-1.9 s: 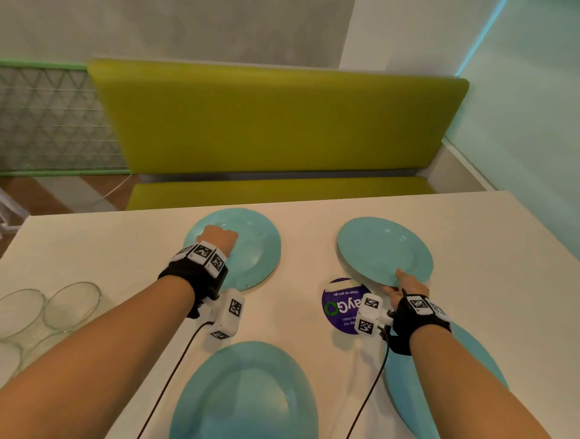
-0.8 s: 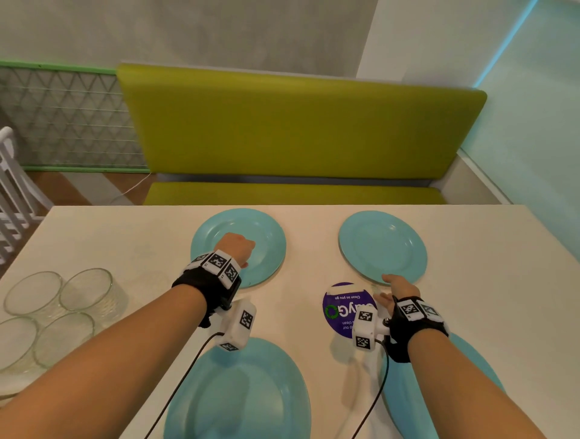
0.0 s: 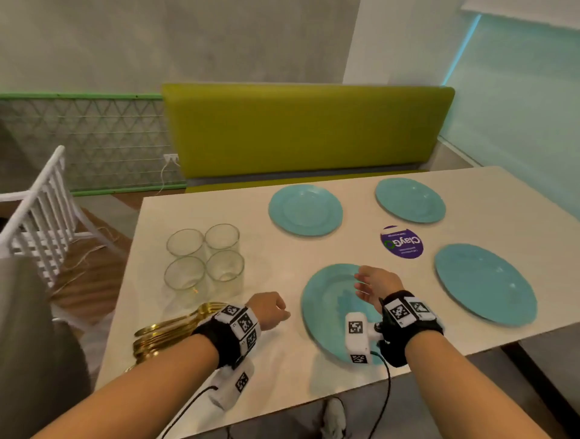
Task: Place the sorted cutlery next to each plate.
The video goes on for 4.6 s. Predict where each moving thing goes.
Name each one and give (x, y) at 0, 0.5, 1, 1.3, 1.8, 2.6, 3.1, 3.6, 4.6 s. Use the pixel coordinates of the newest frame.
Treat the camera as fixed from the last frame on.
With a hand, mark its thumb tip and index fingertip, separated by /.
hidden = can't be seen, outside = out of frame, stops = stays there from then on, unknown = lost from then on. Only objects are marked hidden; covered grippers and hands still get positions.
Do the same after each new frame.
bunch of gold forks and spoons: (177, 323) (196, 322) (191, 327) (207, 319) (307, 304) (373, 252) (375, 247) (376, 244) (420, 250)
gold spoon: hidden hidden hidden hidden hidden (425, 294) (404, 296) (398, 293) (403, 307)
left hand: (289, 311)/(287, 315) (203, 334)/(191, 303) (187, 333)/(188, 322) (205, 319)/(206, 317) (315, 308)/(316, 306) (370, 257)/(373, 256) (371, 251)/(373, 250) (376, 247)/(371, 248) (421, 260)/(421, 261)
right hand: (360, 272)/(359, 273) (314, 281)/(313, 284) (325, 295)/(323, 299) (326, 302)/(324, 306) (319, 293)/(316, 298) (417, 289)/(424, 299) (403, 289)/(402, 294) (398, 291)/(401, 299) (420, 247)/(420, 258)

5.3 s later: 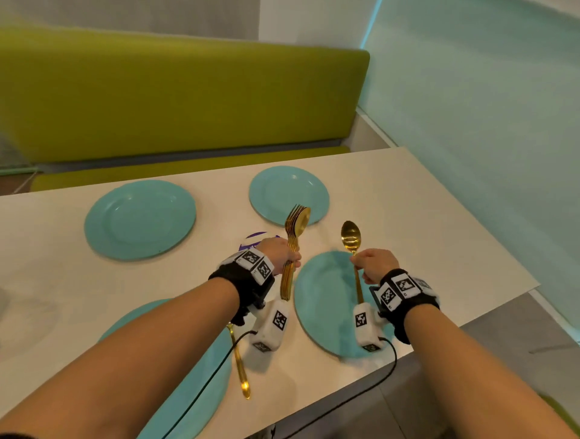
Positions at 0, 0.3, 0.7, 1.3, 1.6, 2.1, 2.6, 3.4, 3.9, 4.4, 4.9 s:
bunch of gold forks and spoons: (292, 250) (294, 241) (300, 238) (301, 239) (298, 241) (281, 250) (238, 262) (228, 196) (240, 191) (243, 192) (244, 198)
gold spoon: (355, 264) (391, 271) (387, 276) (383, 277) (383, 276) (382, 270) stops
left hand: (301, 257)/(299, 249) (300, 245)/(301, 244) (305, 243)/(305, 240) (307, 243)/(305, 241) (302, 246)/(304, 244) (286, 262)/(287, 260) (245, 286)/(243, 287) (240, 197)/(240, 200) (251, 192)/(250, 195) (254, 193)/(253, 194) (252, 200)/(251, 198)
right hand: (351, 257)/(353, 264) (393, 263)/(391, 270) (392, 273)/(394, 279) (392, 279)/(389, 283) (389, 279)/(389, 284) (314, 246)/(311, 241) (245, 278)/(242, 275) (331, 187)/(335, 193) (333, 203)/(340, 203) (333, 199)/(334, 197) (332, 182)/(331, 189)

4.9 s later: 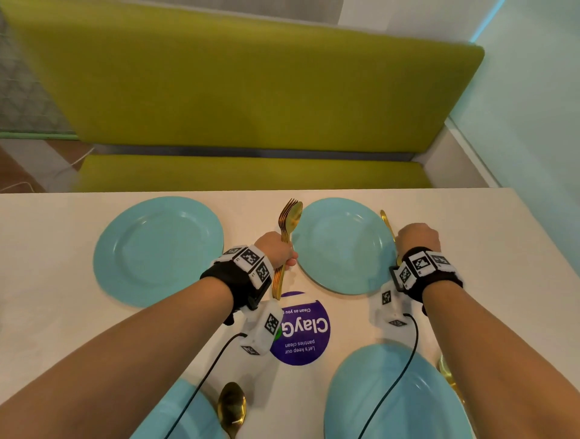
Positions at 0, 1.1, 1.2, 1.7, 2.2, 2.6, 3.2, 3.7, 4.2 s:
bunch of gold forks and spoons: (284, 246) (157, 325) (148, 310) (143, 250) (161, 240) (160, 239) (158, 242) (162, 248) (153, 237)
gold spoon: (393, 237) (397, 249) stops
gold spoon: hidden (153, 351) (166, 332) (228, 260) (227, 254) (224, 248) stops
gold fork: hidden hidden hidden hidden hidden hidden hidden (182, 253) (218, 246)
left hand: (294, 252)/(292, 248) (175, 335)/(172, 347) (169, 303)/(166, 317) (144, 252)/(156, 247) (164, 244)/(171, 239) (165, 242)/(168, 235) (168, 246)/(164, 241) (175, 260)/(176, 248) (178, 227)/(171, 243)
right hand: (405, 238)/(402, 249) (177, 341)/(182, 334) (188, 327)/(191, 323) (228, 252)/(239, 255) (227, 251)/(240, 258) (234, 246)/(239, 252) (232, 242)/(234, 248) (180, 251)/(180, 242) (232, 247)/(231, 250)

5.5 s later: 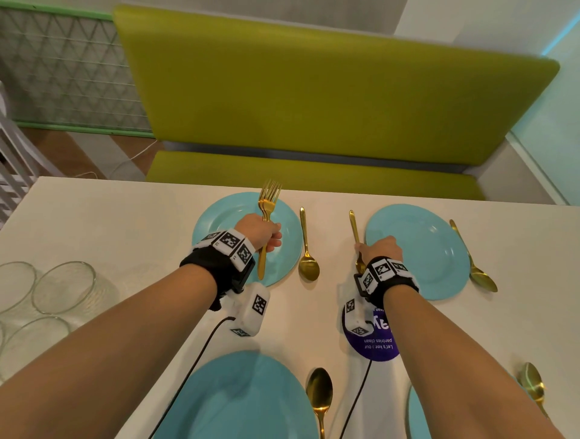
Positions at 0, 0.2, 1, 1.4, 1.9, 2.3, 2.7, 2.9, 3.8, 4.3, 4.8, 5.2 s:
bunch of gold forks and spoons: (265, 229) (267, 232) (261, 258) (161, 298) (73, 255) (67, 224) (95, 216) (100, 211) (115, 207) (113, 214) (99, 273) (131, 359)
gold fork: hidden hidden (285, 254) (197, 302) (189, 275) (190, 269) (186, 267) (186, 260) (196, 238) (193, 239) (190, 235) (190, 235)
left hand: (278, 223)/(277, 230) (282, 225)/(280, 232) (270, 271)/(272, 264) (174, 324)/(178, 317) (71, 252)/(95, 252) (80, 226)/(67, 222) (94, 213)/(109, 209) (98, 209)/(114, 205) (112, 207)/(125, 203) (115, 216)/(120, 209) (114, 268)/(102, 267) (150, 362)/(135, 366)
right hand: (358, 244)/(380, 247) (361, 245)/(382, 248) (285, 263)/(287, 248) (173, 318)/(181, 307) (165, 291)/(171, 290) (170, 263)/(194, 269) (170, 253)/(187, 260) (172, 264)/(183, 271) (180, 238)/(195, 244) (172, 232)/(194, 243) (124, 280)/(122, 293) (139, 370)/(125, 378)

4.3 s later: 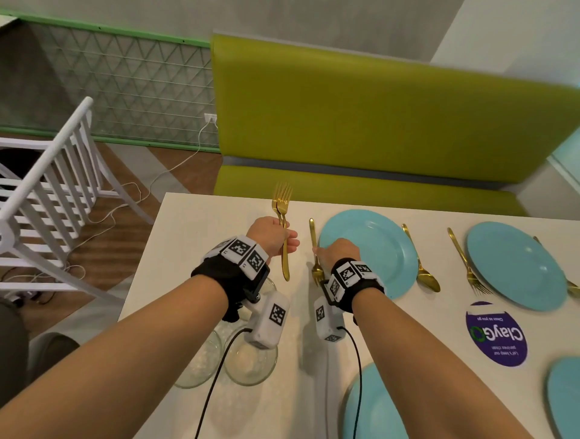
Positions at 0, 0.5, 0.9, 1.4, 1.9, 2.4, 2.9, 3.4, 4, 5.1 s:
bunch of gold forks and spoons: (284, 230) (325, 283) (371, 357) hidden hidden hidden hidden hidden hidden hidden
gold fork: hidden hidden hidden (503, 426) outside outside outside (553, 437) outside outside
left hand: (287, 232)/(289, 225) (331, 279)/(338, 278) (384, 360)/(385, 362) (455, 403)/(451, 393) (456, 412)/(486, 430) (481, 413)/(504, 428) (483, 408)/(497, 417) (487, 408)/(468, 395) (475, 411)/(471, 403) outside
right hand: (311, 246)/(326, 256) (331, 289)/(337, 301) (370, 367)/(373, 373) (487, 415)/(494, 429) outside/(538, 437) outside outside outside (545, 425)/outside outside

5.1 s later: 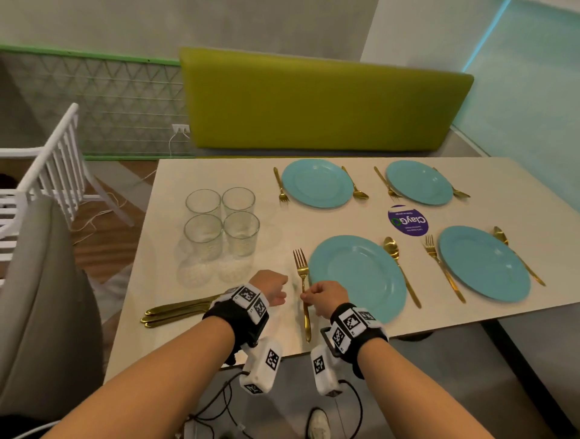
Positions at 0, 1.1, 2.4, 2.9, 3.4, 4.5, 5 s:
gold fork: (304, 292) (302, 282) (300, 275) stops
bunch of gold knives: (181, 310) (181, 310) (220, 300) (222, 297) (248, 273) (261, 271) (265, 268)
left hand: (287, 279)/(286, 281) (260, 276)/(260, 276) (194, 307)/(197, 295) (193, 305)/(198, 300) (241, 287)/(239, 287) (259, 277)/(258, 278) (262, 271)/(261, 273)
right hand: (301, 293)/(304, 299) (302, 286)/(317, 292) (291, 288)/(306, 286) (288, 308)/(299, 302) (263, 293)/(268, 297) (297, 302)/(296, 305) (308, 290)/(307, 293)

